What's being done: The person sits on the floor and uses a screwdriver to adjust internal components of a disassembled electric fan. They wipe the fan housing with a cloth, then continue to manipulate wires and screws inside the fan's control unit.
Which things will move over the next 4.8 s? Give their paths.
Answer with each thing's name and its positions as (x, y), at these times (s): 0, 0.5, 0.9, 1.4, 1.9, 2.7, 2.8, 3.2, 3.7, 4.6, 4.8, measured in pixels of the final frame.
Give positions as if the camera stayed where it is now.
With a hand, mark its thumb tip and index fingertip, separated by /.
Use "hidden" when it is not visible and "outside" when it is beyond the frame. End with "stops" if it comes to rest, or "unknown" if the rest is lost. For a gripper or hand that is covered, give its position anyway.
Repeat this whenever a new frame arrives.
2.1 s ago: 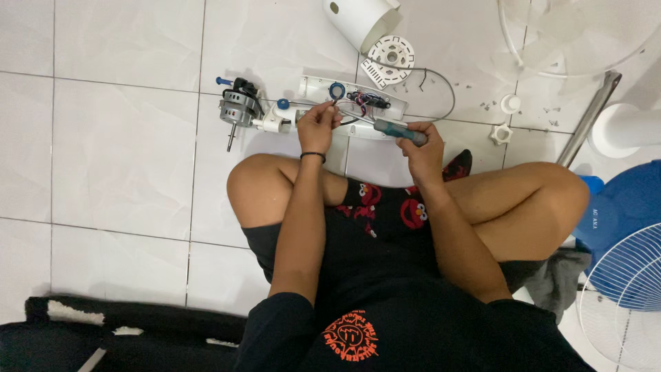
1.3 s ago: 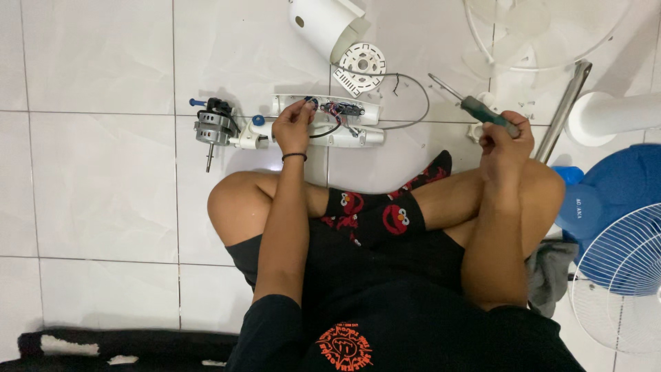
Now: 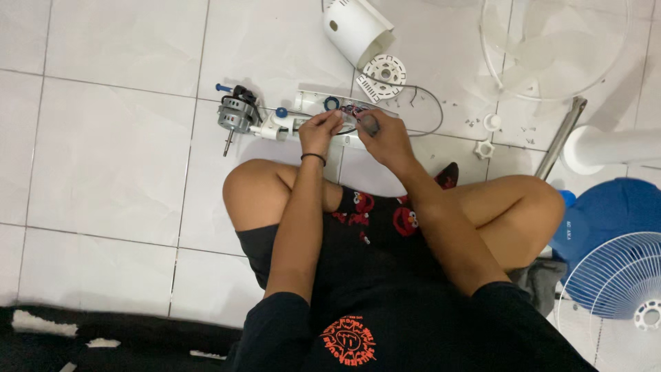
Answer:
green-handled screwdriver: (367, 123) (345, 116) (338, 115) (340, 126) (350, 139) (361, 134) (359, 132) (364, 128) (420, 110) (459, 125) (436, 117)
white fan control panel cover with blue dial: (346, 107) (346, 107) (346, 107) (346, 107) (346, 107) (346, 107) (346, 107) (346, 107) (346, 107) (363, 134) (362, 134)
left hand: (337, 114)/(336, 112) (336, 110)/(336, 117) (326, 112)/(330, 115) (330, 125)/(331, 127) (338, 140)/(341, 141) (344, 138)/(346, 140) (342, 134)/(344, 136) (347, 130)/(348, 126) (340, 125)/(339, 121) (347, 127)/(349, 109) (342, 122)/(348, 115)
right hand: (360, 130)/(363, 118) (339, 119)/(346, 111) (331, 120)/(336, 116) (333, 136)/(335, 132) (345, 151)/(347, 148) (351, 146)/(355, 143) (350, 144)/(354, 138) (356, 138)/(356, 130) (415, 120)/(421, 118) (484, 118)/(474, 120) (446, 138)/(451, 124)

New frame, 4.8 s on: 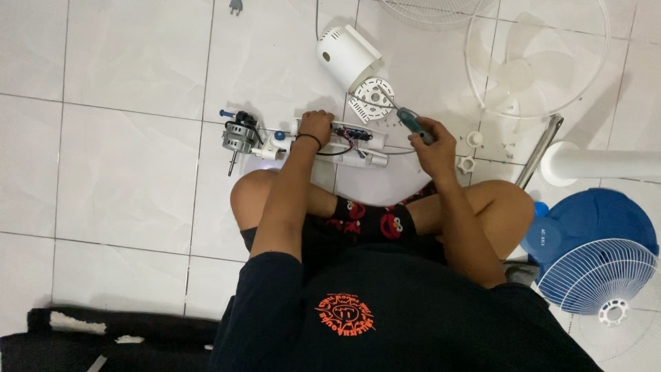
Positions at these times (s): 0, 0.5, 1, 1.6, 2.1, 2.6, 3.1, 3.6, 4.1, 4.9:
green-handled screwdriver: (405, 115) (398, 138) (364, 144) (360, 142) stops
white fan control panel cover with blue dial: (341, 132) (336, 124) (330, 125) stops
left hand: (326, 126)/(332, 120) (321, 120)/(321, 120) (312, 122)/(310, 116) (313, 124)/(311, 119) (316, 129)/(319, 124) stops
right hand: (415, 133)/(419, 121) (410, 153)/(412, 142) (374, 154)/(375, 143) (371, 151)/(371, 142) (377, 140)/(372, 141) (368, 152)/(367, 141) (367, 150)/(366, 139) (372, 145)/(369, 151) (371, 144)/(369, 148) (363, 149)/(367, 134)

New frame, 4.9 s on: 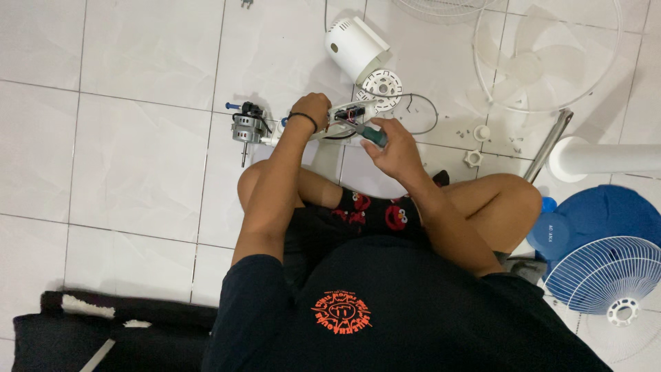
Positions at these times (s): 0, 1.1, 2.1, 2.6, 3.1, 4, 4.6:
green-handled screwdriver: (365, 131) (368, 128) (367, 127) (400, 121) (417, 130) (413, 139) (435, 140)
white fan control panel cover with blue dial: (334, 115) (334, 116) (335, 116) (337, 116) (343, 115) (352, 110) (354, 111)
left hand: (323, 120)/(326, 115) (318, 118)/(328, 113) (321, 120)/(329, 114) (319, 119)/(325, 111) (321, 110)/(325, 102) (367, 128)/(370, 119) (356, 117)/(356, 112)
right hand: (369, 141)/(373, 125) (373, 137)/(385, 118) (376, 131)/(382, 123) (417, 122)/(424, 120) (441, 132)/(445, 133) (437, 140)/(439, 140) (460, 141)/(464, 142)

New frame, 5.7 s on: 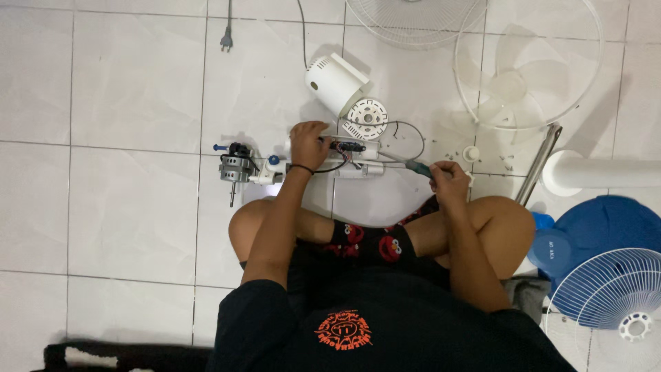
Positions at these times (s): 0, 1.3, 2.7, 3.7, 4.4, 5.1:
green-handled screwdriver: (413, 165) (410, 169) (413, 165) (380, 141) (377, 133) (388, 147)
white fan control panel cover with blue dial: (334, 146) (324, 149) (329, 175) (335, 188) (328, 181) (323, 176)
fan motor with white neck housing: (283, 170) (283, 170) (283, 170) (282, 171) (277, 158) (278, 158)
left hand: (329, 138)/(327, 126) (352, 160)/(345, 135) (351, 185)/(354, 170) (355, 189)/(350, 201) (333, 179)/(332, 178) (337, 180)/(330, 174)
right hand: (433, 164)/(435, 165) (425, 184)/(435, 175) (400, 178)/(401, 177) (371, 163)/(380, 161) (364, 151)/(375, 151) (388, 162)/(401, 165)

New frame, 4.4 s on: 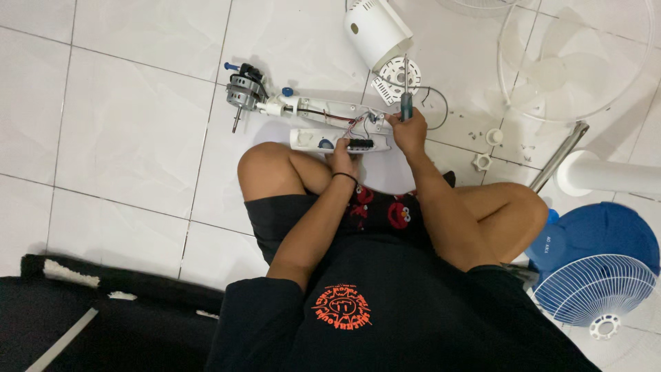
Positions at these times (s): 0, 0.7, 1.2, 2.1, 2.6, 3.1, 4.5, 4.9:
green-handled screwdriver: (406, 98) (415, 116) (404, 161) (396, 166) (392, 154) (388, 144) stops
white fan control panel cover with blue dial: (340, 142) (335, 135) (334, 138) (335, 138) (337, 131) (329, 111) stops
left hand: (345, 140)/(344, 138) (348, 142)/(342, 134) (348, 143)/(343, 139) (350, 146)/(341, 134) (351, 141)/(343, 129) (345, 124)/(339, 112) stops
right hand: (388, 115)/(399, 118) (412, 133)/(423, 139) (412, 176)/(416, 157) (404, 180)/(403, 162) (398, 164)/(398, 153) (395, 154)/(396, 140) (391, 155)/(393, 142) (394, 156)/(385, 141)

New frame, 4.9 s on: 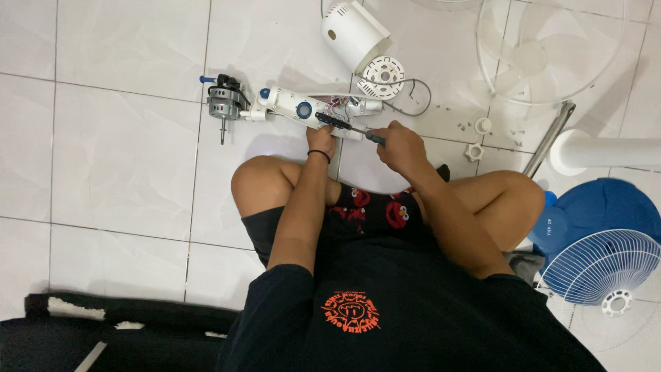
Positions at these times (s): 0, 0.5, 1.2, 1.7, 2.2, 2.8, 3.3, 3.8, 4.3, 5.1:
green-handled screwdriver: (371, 135) (365, 127) (364, 127) (366, 125) (367, 124) (368, 127) (368, 124) (369, 123) stops
right hand: (381, 146)/(371, 133) (372, 131)/(366, 127) (365, 133)/(366, 121) (367, 130)/(370, 117) (363, 125)/(379, 119) (369, 121)/(381, 114) (364, 121)/(384, 113) (375, 129)/(376, 112) (378, 129)/(378, 116) (382, 124)/(384, 115)

